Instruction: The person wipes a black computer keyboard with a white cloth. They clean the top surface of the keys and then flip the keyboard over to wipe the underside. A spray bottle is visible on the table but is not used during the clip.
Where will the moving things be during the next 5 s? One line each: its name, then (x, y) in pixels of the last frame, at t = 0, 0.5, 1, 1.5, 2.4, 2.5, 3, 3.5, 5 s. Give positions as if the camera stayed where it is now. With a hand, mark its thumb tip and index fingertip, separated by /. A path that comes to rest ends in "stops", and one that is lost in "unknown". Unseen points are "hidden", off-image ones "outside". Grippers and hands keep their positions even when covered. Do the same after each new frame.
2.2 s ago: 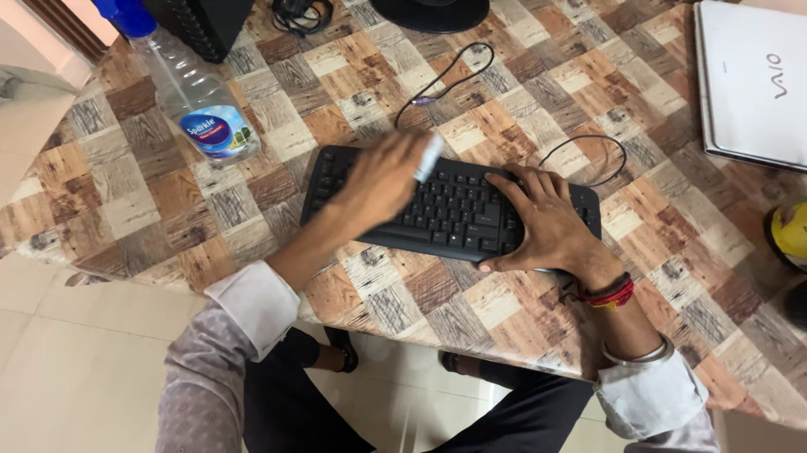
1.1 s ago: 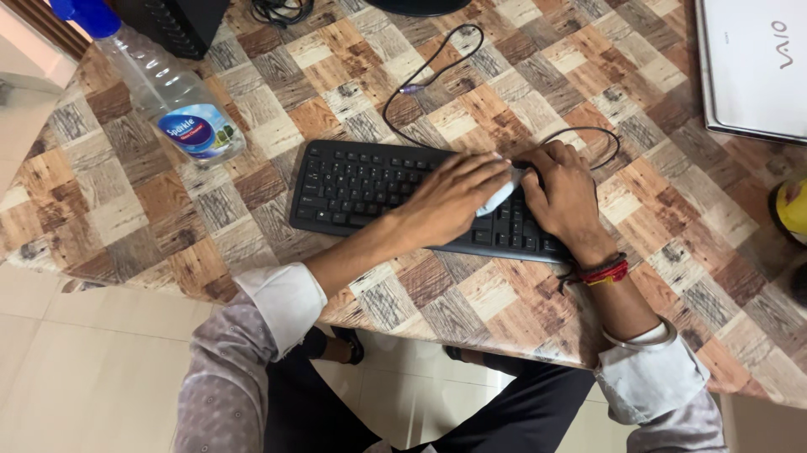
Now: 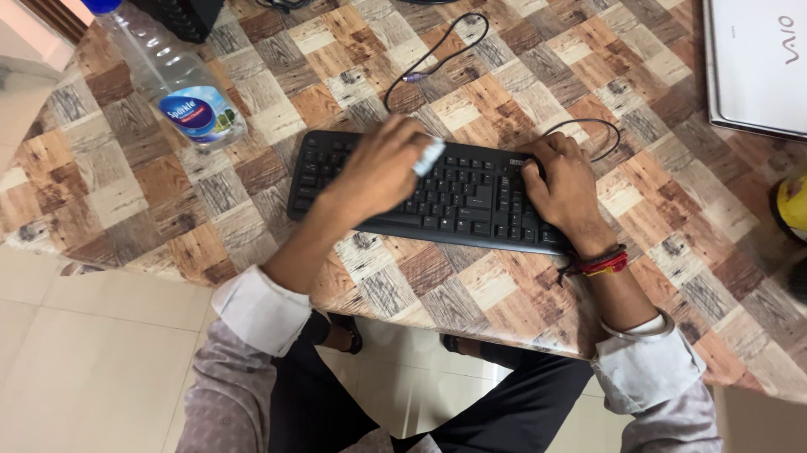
small white cloth: (427, 156) (439, 154) (468, 169) (375, 139) (392, 154) (399, 154) (295, 147) (450, 215) (286, 183)
left hand: (398, 172)/(421, 146) (417, 168)/(440, 141) (454, 182)/(481, 144) (357, 148)/(389, 140) (379, 161)/(410, 145) (379, 160)/(411, 143) (283, 164)/(305, 131) (436, 242)/(457, 193) (288, 193)/(268, 170)

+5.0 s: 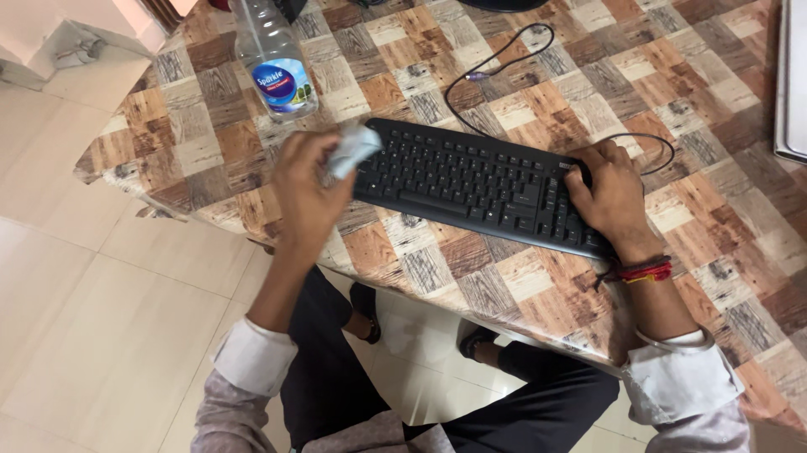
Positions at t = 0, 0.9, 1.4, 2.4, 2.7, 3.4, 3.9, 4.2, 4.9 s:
small white cloth: (352, 151) (363, 179) (497, 212) (529, 217) (420, 180) (534, 194) (382, 140) (475, 150) (395, 132)
left hand: (351, 162)/(340, 137) (342, 190)/(363, 160) (478, 231)/(519, 203) (504, 234)/(551, 214) (390, 193)/(426, 174) (515, 208)/(552, 194) (349, 167)/(386, 120) (464, 173)/(492, 143) (360, 154)/(392, 121)

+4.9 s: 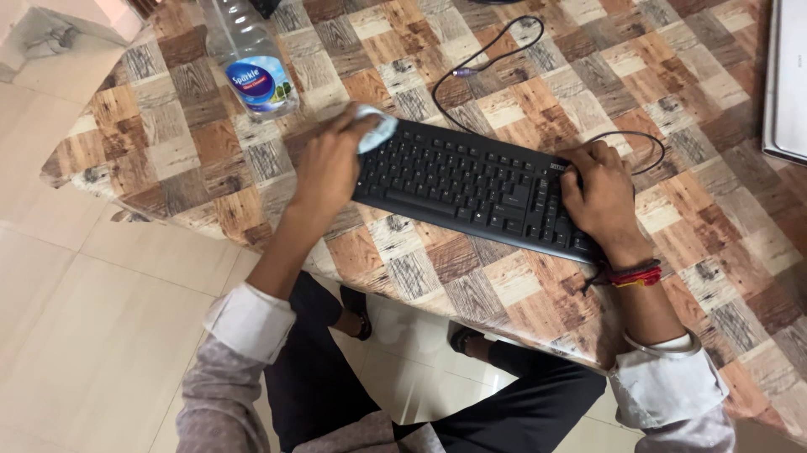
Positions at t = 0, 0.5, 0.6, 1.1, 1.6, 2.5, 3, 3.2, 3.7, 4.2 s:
small white cloth: (375, 130) (530, 176) (545, 176) (357, 147) (544, 207) (494, 223) (355, 200) (352, 210) (539, 256) (542, 162)
left hand: (339, 154)/(371, 118) (489, 184)/(535, 165) (515, 186)/(553, 170) (326, 160)/(358, 133) (515, 218)/(557, 204) (464, 248)/(514, 227) (341, 224)/(372, 194) (345, 236)/(364, 205) (492, 259)/(530, 241) (518, 176)/(532, 109)
right hand: (567, 176)/(560, 155) (566, 176)/(559, 153) (567, 177)/(559, 153) (567, 175)/(558, 153) (569, 172)/(560, 150) (565, 174)/(558, 153) (567, 174)/(559, 155) (563, 172)/(556, 154) (554, 180)/(543, 153) (544, 175)/(559, 139)

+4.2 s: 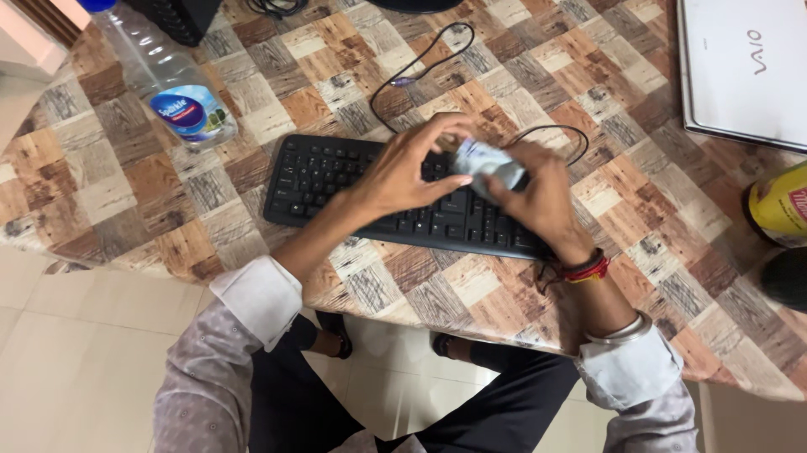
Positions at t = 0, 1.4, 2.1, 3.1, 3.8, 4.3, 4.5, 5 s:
small white cloth: (485, 166) (404, 221) (425, 180) (457, 162) (430, 198) (438, 181) (411, 209) (451, 193)
black computer keyboard: (415, 196) (371, 199) (366, 198) stops
left hand: (466, 183)/(468, 118) (383, 162)/(395, 147) stops
right hand: (490, 178)/(499, 143) (445, 222)/(411, 222) (444, 176)/(412, 165) (488, 170)/(466, 161) (466, 205)/(432, 192) (458, 203)/(445, 188) (447, 232)/(422, 206) (477, 219)/(461, 200)

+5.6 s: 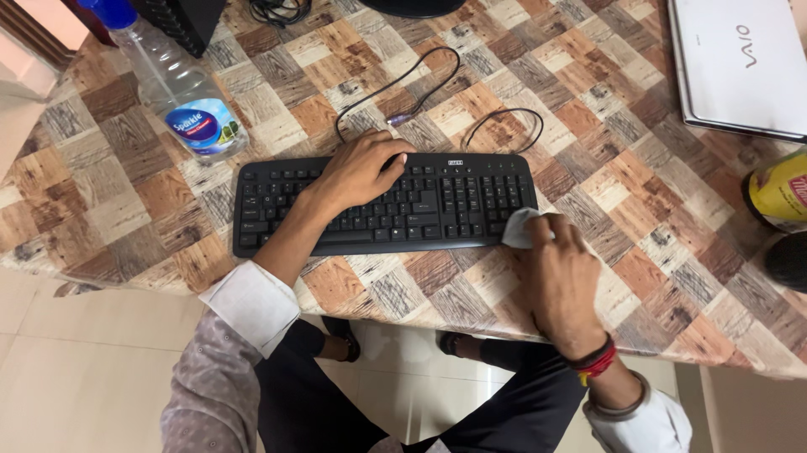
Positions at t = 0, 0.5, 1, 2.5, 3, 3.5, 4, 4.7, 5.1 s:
small white cloth: (522, 228) (429, 243) (472, 252) (475, 191) (527, 188) (452, 197) (455, 180) (483, 153) (448, 203)
right hand: (535, 254)/(532, 228) (454, 268)/(438, 242) (485, 271)/(484, 245) (495, 212)/(468, 189) (527, 186)/(545, 169) (454, 205)/(446, 183) (465, 184)/(442, 180) (479, 168)/(488, 132) (472, 208)/(451, 190)

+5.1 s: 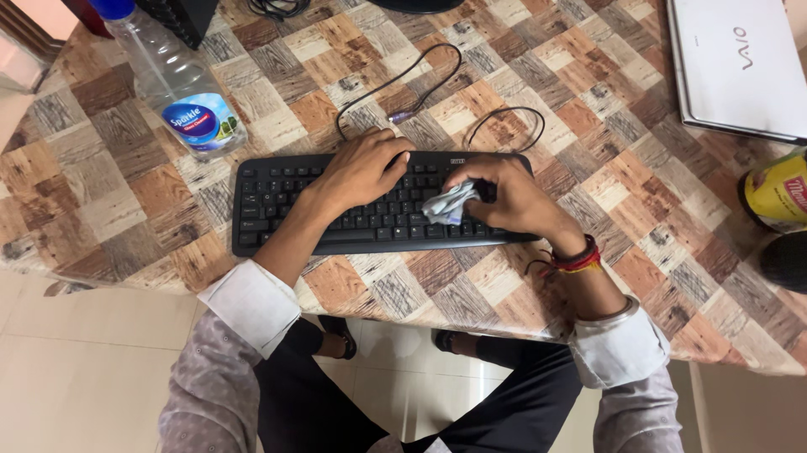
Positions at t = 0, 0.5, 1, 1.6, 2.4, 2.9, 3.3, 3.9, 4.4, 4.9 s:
small white cloth: (450, 203) (455, 193) (456, 170) (503, 172) (477, 210) (506, 196) (449, 199) (436, 190) (412, 186) (309, 206)
left hand: (405, 158)/(408, 149) (406, 160)/(409, 152) (406, 159)/(409, 152) (405, 159)/(409, 151) (403, 158)/(408, 150) (403, 161)/(407, 153) (423, 213)/(447, 151) (410, 203)/(448, 176) (398, 205)/(424, 182) (298, 233)/(334, 199)
right hand: (474, 208)/(453, 189) (481, 193)/(449, 183) (481, 169)/(452, 150) (515, 180)/(504, 159) (475, 221)/(478, 194) (499, 203)/(504, 190) (458, 216)/(457, 179) (474, 180)/(475, 150) (471, 184)/(473, 154) (472, 187)/(473, 156)

